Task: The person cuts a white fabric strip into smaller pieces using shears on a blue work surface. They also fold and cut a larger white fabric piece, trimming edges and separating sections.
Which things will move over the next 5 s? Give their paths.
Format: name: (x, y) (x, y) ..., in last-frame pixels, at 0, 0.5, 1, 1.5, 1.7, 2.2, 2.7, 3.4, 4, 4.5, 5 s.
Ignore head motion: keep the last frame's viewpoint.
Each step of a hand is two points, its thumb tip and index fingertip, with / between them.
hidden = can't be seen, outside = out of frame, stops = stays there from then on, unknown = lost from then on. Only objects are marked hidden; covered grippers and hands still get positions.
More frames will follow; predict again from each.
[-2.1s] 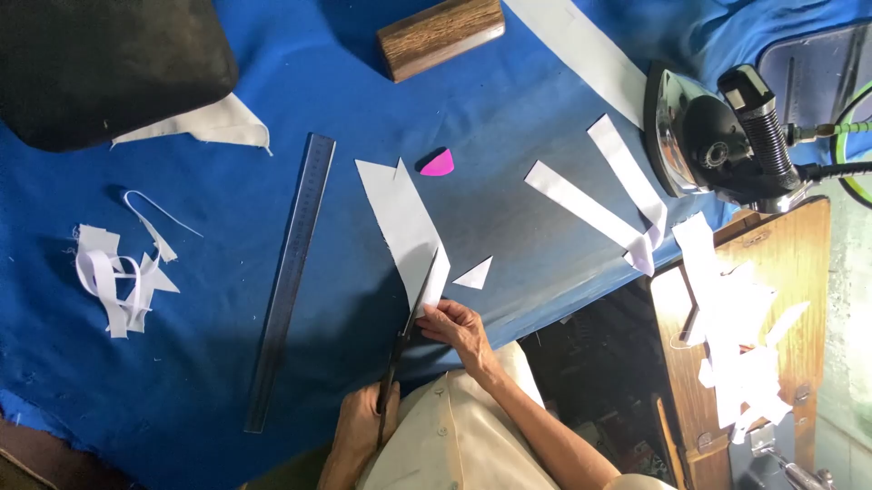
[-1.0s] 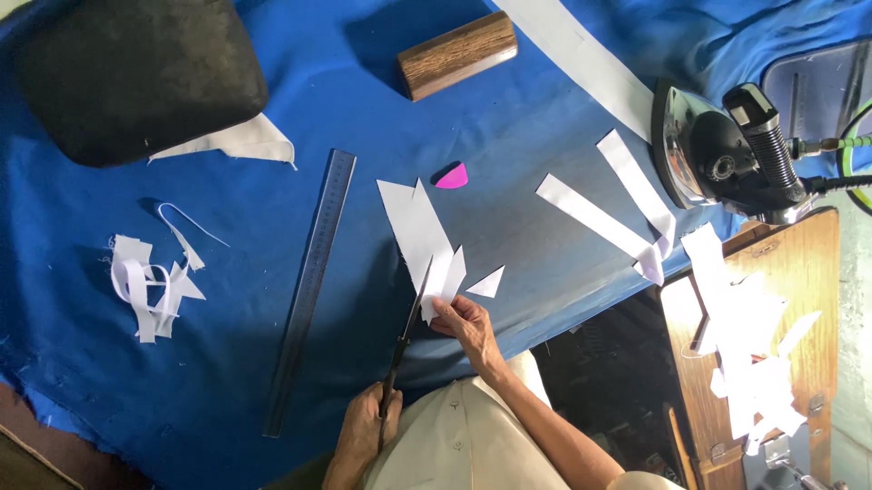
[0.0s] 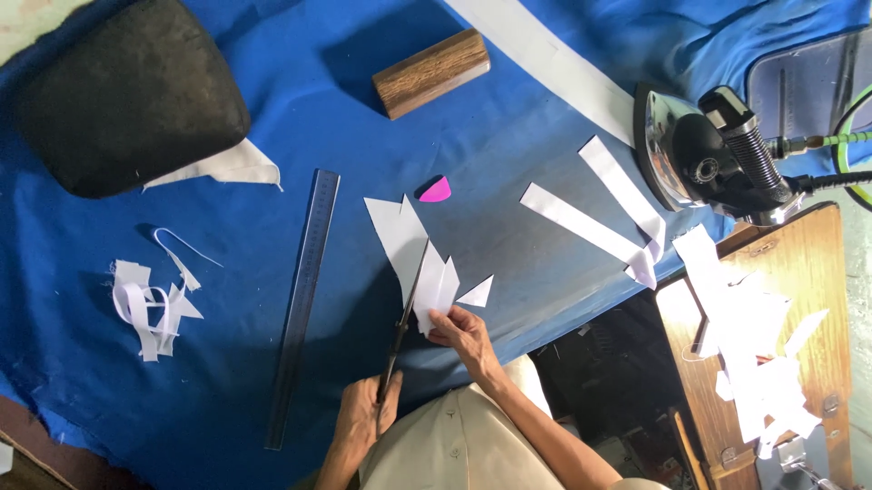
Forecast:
large metal shears: (401, 328) (366, 311) (364, 356) (334, 400) (314, 399) (246, 412) (167, 430) (135, 427) (148, 432) stops
clear ruler: (302, 308) (302, 308) (302, 308) (302, 308) (302, 308) (302, 308) (302, 308) (173, 183) (123, 229) stops
angled white fabric strip: (401, 241) (390, 234) (390, 234) (390, 234) (390, 234) (342, 268) (93, 333) (90, 234) (140, 222) stops
bunch of short white fabric pieces: (436, 287) (460, 283) (606, 225) (626, 196) stops
small white fabric triangle: (478, 293) (478, 293) (478, 293) (456, 279) (432, 237) (351, 231) hidden hidden hidden hidden hidden
pile of white fabric scraps: (150, 309) (150, 309) (150, 309) (150, 309) (150, 309) (150, 309) (150, 309) (89, 255) stops
left hand: (399, 374)/(381, 404) (337, 357)/(326, 360) (361, 406)/(355, 427) (358, 441)/(357, 468) (340, 440)/(338, 468) (270, 450)/(272, 479) (198, 452)/(203, 477) (174, 481)/(149, 476) outside outside outside
right hand: (435, 314)/(428, 313) (468, 306)/(455, 304) (615, 241)/(601, 232) (456, 290)/(458, 292) (416, 246)/(432, 239) (334, 277)/(339, 272) (169, 344)/(148, 300) (144, 247)/(120, 198) (359, 344)/(352, 325) unknown

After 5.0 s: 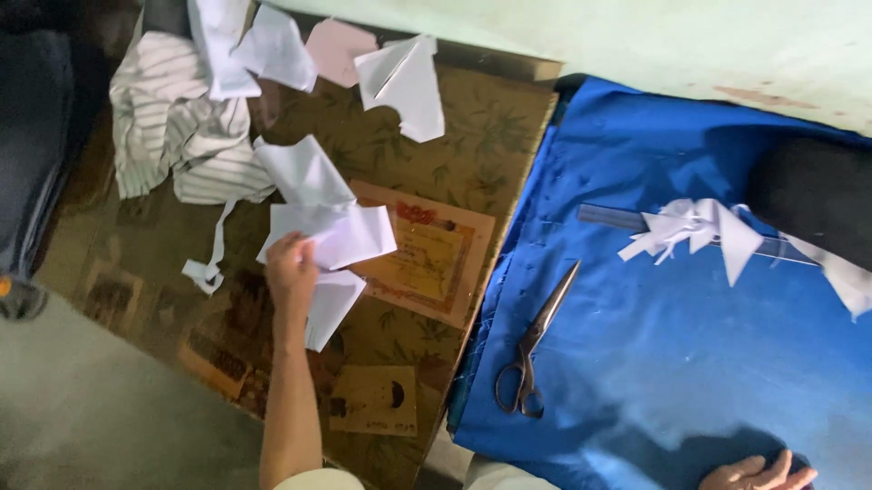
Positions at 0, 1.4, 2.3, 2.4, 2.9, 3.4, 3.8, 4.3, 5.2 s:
long white fabric piece: (316, 279) (750, 438) outside outside (775, 442) (785, 422) stops
left hand: (310, 246)/(315, 244) outside outside outside outside/(799, 480) outside outside outside outside
right hand: (762, 457)/(790, 454) outside outside outside outside outside outside outside outside

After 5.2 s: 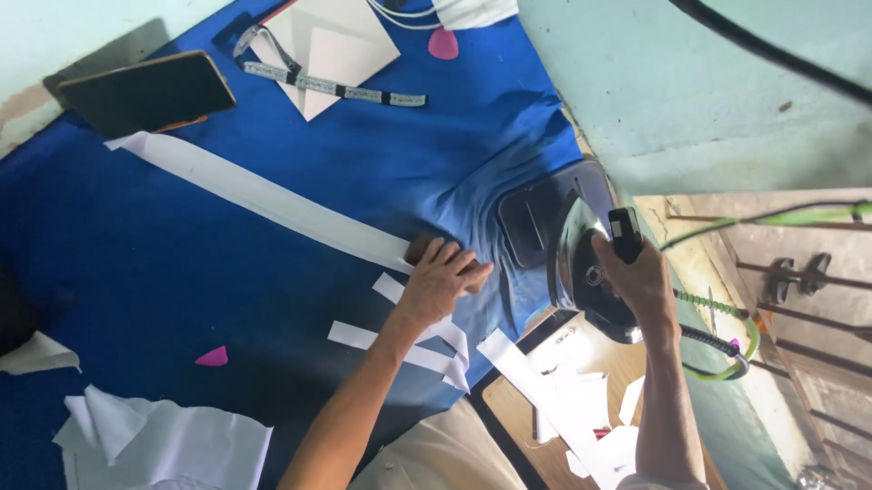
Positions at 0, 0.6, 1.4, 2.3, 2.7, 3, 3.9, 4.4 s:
pink tailor's chalk: (213, 357) (213, 357) (163, 329) stops
black steam iron: (599, 269) (569, 241) (554, 244) stops
long white fabric piece: (163, 444) (163, 444) (164, 456) outside outside (234, 431) (242, 443) (265, 426)
left hand: (465, 289)/(488, 268) (206, 381)/(209, 369) (77, 464)/(81, 454) outside outside outside outside outside
right hand: (596, 236)/(611, 264) (557, 209)/(569, 222) (355, 357)/(361, 329) (203, 488)/outside (116, 414)/(80, 432) (288, 385)/(298, 359) (340, 379)/(363, 366) (355, 364)/(373, 365)

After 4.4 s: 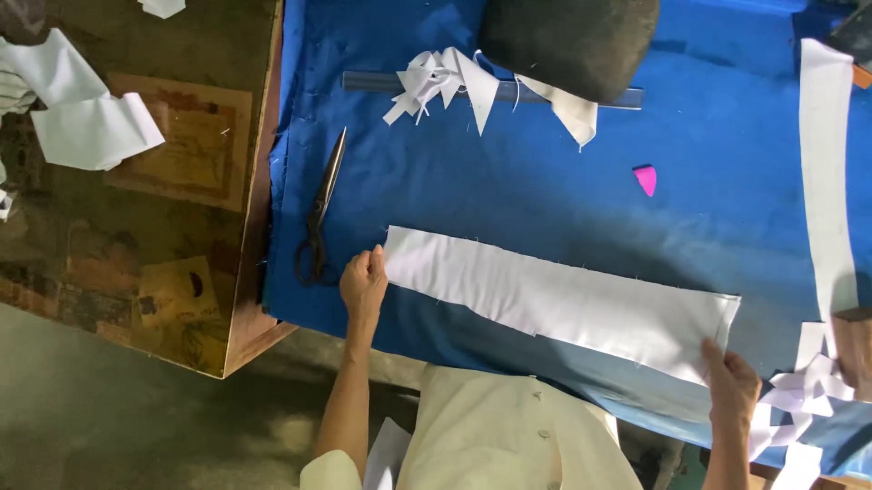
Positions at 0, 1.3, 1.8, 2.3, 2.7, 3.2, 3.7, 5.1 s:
long white fabric piece: (559, 299) (552, 304) (559, 310) (560, 313) (550, 312) (516, 306) (517, 306) (533, 303)
left hand: (377, 250)/(380, 272) (394, 270)/(393, 281) (392, 282)/(389, 290) (389, 277)/(390, 282) (388, 276)/(388, 285) (386, 275)/(374, 286) (383, 276)/(372, 289) (349, 256)/(348, 251)
right hand: (708, 342)/(704, 356) (720, 346)/(721, 356) (714, 357)/(714, 369) (722, 355)/(722, 361) (723, 363)/(722, 363) (737, 348)/(725, 354) (736, 324)/(731, 349) (653, 344)/(659, 338)

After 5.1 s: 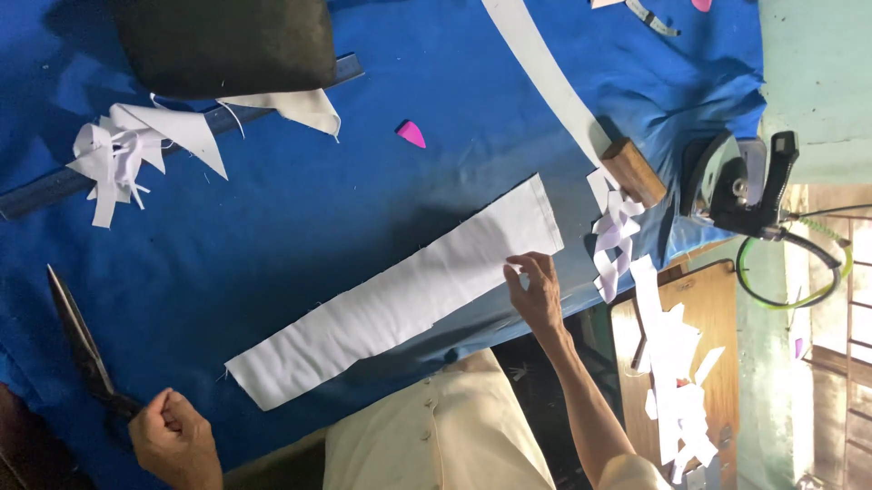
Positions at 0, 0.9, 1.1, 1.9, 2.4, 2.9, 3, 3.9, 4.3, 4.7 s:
large metal shears: (95, 370) (100, 384) (101, 383) (137, 441) (143, 456) (162, 408) (164, 408) (174, 406) (172, 406) (194, 395)
long white fabric piece: (402, 297) (427, 289) (427, 289) (427, 289) (422, 294) (417, 300) (417, 301) (410, 307) stops
left hand: (173, 398)/(169, 392) (144, 438)/(110, 428) (107, 450)/(85, 433) outside outside (106, 453)/(91, 457) (105, 454)/(98, 451) (119, 444)/(111, 443) (111, 439)/(95, 458) (145, 428)/(147, 418)
right hand: (507, 270)/(508, 262) (330, 364)/(326, 350) (270, 402)/(268, 398) (277, 419)/(290, 404) (266, 392)/(254, 400) (258, 394)/(247, 402) (257, 393)/(246, 401) (255, 391)/(243, 400) stops

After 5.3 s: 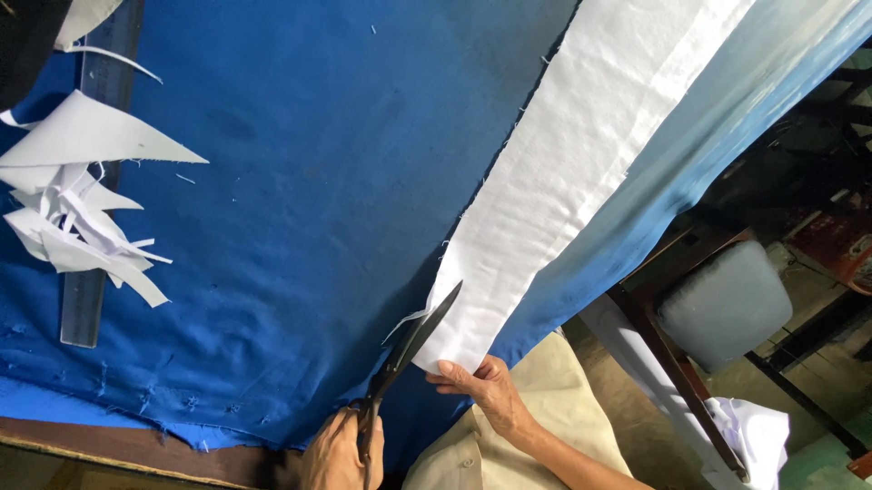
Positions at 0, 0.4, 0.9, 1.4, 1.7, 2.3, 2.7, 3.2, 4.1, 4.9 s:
large metal shears: (395, 365) (398, 357) (407, 346) (417, 328) (427, 322) (436, 312) (439, 307) (451, 289) (476, 254) (480, 239)
long white fabric piece: (570, 163) (571, 148) (596, 112) (619, 68) stops
left hand: (376, 420)/(371, 408) (380, 409)/(377, 400) (391, 390)/(379, 395) (408, 376)/(398, 389) (419, 366)/(400, 371) (436, 353)/(413, 356) (442, 347)/(422, 363) (455, 327)/(440, 348) (490, 289)/(469, 304) (494, 275)/(476, 302)
right hand: (442, 366)/(433, 359) (440, 365)/(430, 364) (467, 382)/(497, 419) (654, 148)/(691, 111) (663, 127)/(707, 82) (661, 122)/(708, 80) (659, 124)/(704, 82) (660, 124)/(704, 85) (661, 126)/(700, 88) (657, 129)/(690, 96)

